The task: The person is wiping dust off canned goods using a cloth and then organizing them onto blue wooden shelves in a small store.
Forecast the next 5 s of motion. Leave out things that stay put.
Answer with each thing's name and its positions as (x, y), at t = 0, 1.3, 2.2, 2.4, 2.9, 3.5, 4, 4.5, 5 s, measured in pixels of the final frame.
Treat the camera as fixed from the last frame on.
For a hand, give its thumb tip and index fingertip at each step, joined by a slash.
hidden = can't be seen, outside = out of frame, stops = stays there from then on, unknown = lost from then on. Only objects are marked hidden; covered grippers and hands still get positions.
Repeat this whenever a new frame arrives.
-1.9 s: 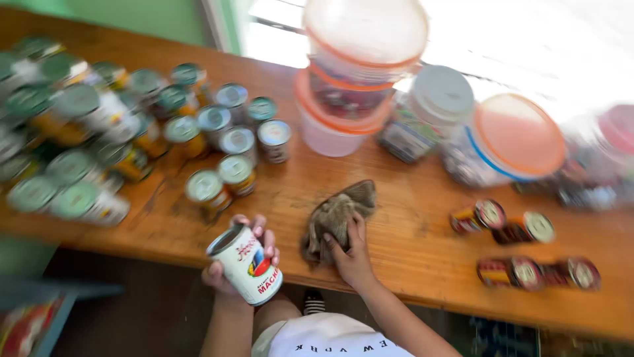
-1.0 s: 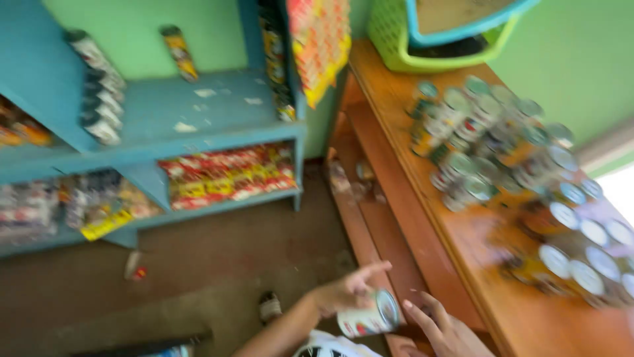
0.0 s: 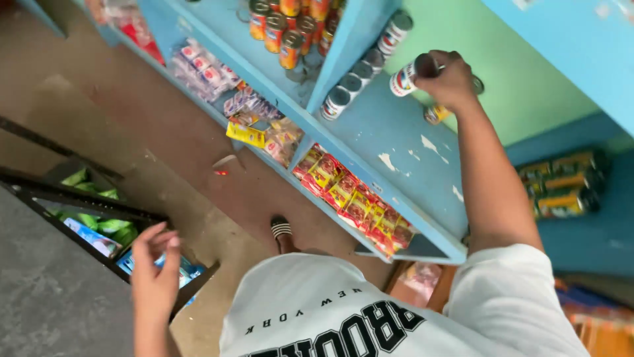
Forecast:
white mackerel can: (412, 76) (378, 55) (378, 56) stops
left hand: (176, 246)/(161, 227) (133, 289)/(125, 282) (135, 291)/(126, 284) (135, 291)/(126, 284) (137, 293)/(128, 287) (157, 291)/(154, 289) (240, 249)/(229, 226) (289, 263)/(276, 268) (268, 269)/(261, 263)
right hand: (416, 82)/(427, 57) (394, 69)/(400, 46) (392, 69)/(398, 50) (392, 70)/(400, 50) (387, 71)/(396, 51) (428, 84)/(427, 77) (438, 168)/(438, 162) (398, 75)/(405, 55) (403, 63)/(400, 45)

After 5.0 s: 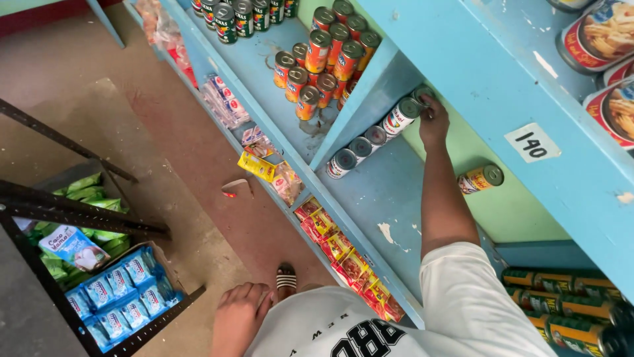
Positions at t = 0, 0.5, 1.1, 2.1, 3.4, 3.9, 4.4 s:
right hand: (424, 111)/(423, 95) (420, 101)/(425, 95) (420, 99)/(420, 97) (415, 106)/(416, 103) stops

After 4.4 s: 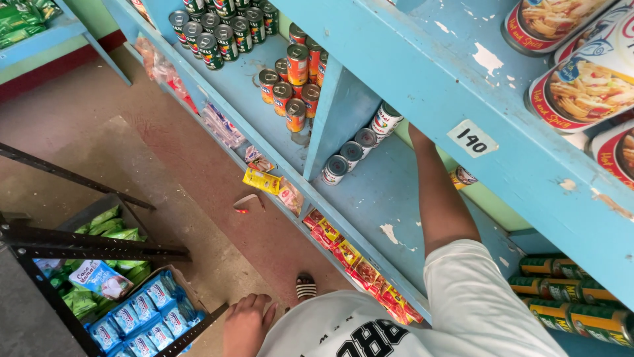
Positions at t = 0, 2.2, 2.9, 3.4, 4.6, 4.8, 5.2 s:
left hand: (274, 305)/(265, 301) (309, 343)/(319, 345) outside outside outside outside outside
right hand: (410, 108)/(412, 101) (411, 347)/(424, 330) outside outside outside outside outside

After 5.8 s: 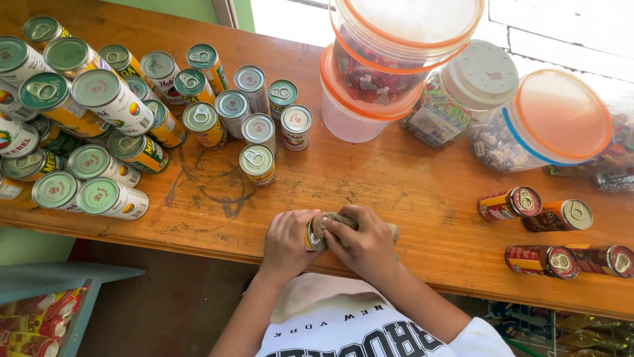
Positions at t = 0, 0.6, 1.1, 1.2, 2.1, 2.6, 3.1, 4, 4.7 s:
brown cleaning cloth: (357, 230) (363, 236) (370, 237) (363, 235) (375, 221) (385, 228) (381, 236) (381, 225) (395, 224)
left hand: (327, 238)/(319, 213) (324, 241)/(321, 213) (319, 239)/(315, 211) (319, 240)/(317, 211) (319, 240)/(310, 210) (323, 242)/(319, 213) (326, 244)/(323, 215) (318, 244)/(311, 213) (325, 254)/(329, 221)
right hand: (326, 233)/(326, 224) (334, 242)/(335, 233) (333, 245)/(329, 241) (334, 240)/(328, 237) (351, 223)/(342, 218) (342, 230)/(344, 230) (332, 248)/(335, 246) (350, 229)/(353, 224) (340, 241)/(342, 242)

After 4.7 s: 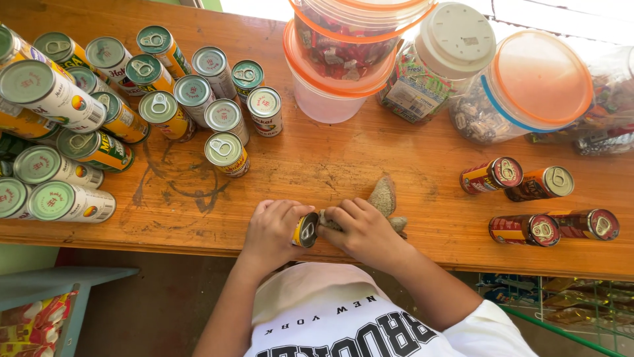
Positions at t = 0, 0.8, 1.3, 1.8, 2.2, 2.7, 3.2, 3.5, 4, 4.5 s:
brown cleaning cloth: (376, 208) (361, 220) (360, 222) (359, 225) (362, 230) (351, 231) (344, 252) (342, 261) (363, 226) (356, 250)
yellow-orange pull-tab can: (300, 229) (271, 233) (275, 237) (269, 229) (265, 230) (261, 226) (261, 230) (245, 221) (247, 225) (254, 220)
left hand: (312, 243)/(312, 210) (284, 240)/(273, 210) (291, 229)/(273, 220) (289, 236)/(283, 230) (281, 216)/(292, 232) (279, 220)/(266, 217) (277, 216)/(288, 225) (260, 202)/(264, 216) (272, 209)/(254, 218) (277, 212)/(267, 205)
right hand: (323, 230)/(325, 231) (336, 203)/(350, 201) (308, 236)/(306, 228) (301, 244)/(304, 239) (301, 231)/(306, 227) (301, 222)/(303, 218) (296, 227)/(300, 226) (296, 255)/(295, 254) (303, 230)/(293, 230) (297, 224)/(290, 222)

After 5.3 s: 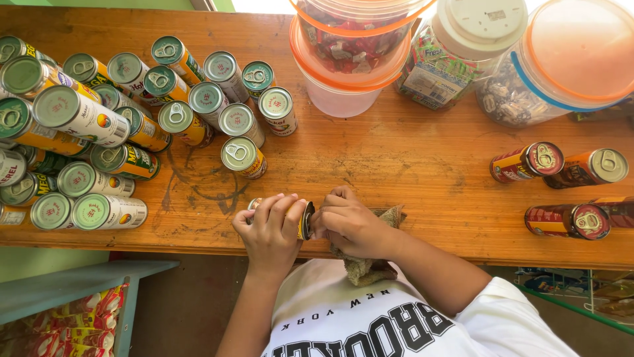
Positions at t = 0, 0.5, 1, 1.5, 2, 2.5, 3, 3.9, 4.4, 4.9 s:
brown cleaning cloth: (369, 253) (349, 247) (355, 250) (366, 236) (369, 227) (362, 250) (369, 243) (368, 239) (370, 262) (367, 261)
yellow-orange pull-tab can: (282, 218) (297, 229) (294, 236) (291, 236) (298, 231) (289, 228) (299, 235) (301, 239) (293, 240) (301, 240)
left hand: (295, 208)/(308, 199) (318, 218)/(289, 212) (321, 224)/(288, 226) (312, 231)/(300, 230) (323, 234)/(307, 217) (307, 231)/(283, 210) (328, 241)/(296, 213) (324, 241)/(302, 217) (309, 248)/(289, 218) (321, 241)/(300, 217)
right hand: (316, 228)/(321, 236) (342, 192)/(358, 187) (345, 203)/(341, 199) (331, 247)/(320, 246) (314, 252)/(312, 253) (336, 201)/(339, 196) (311, 224)/(311, 217) (313, 226)/(314, 219) (338, 202)/(333, 189) (320, 227)/(320, 218)

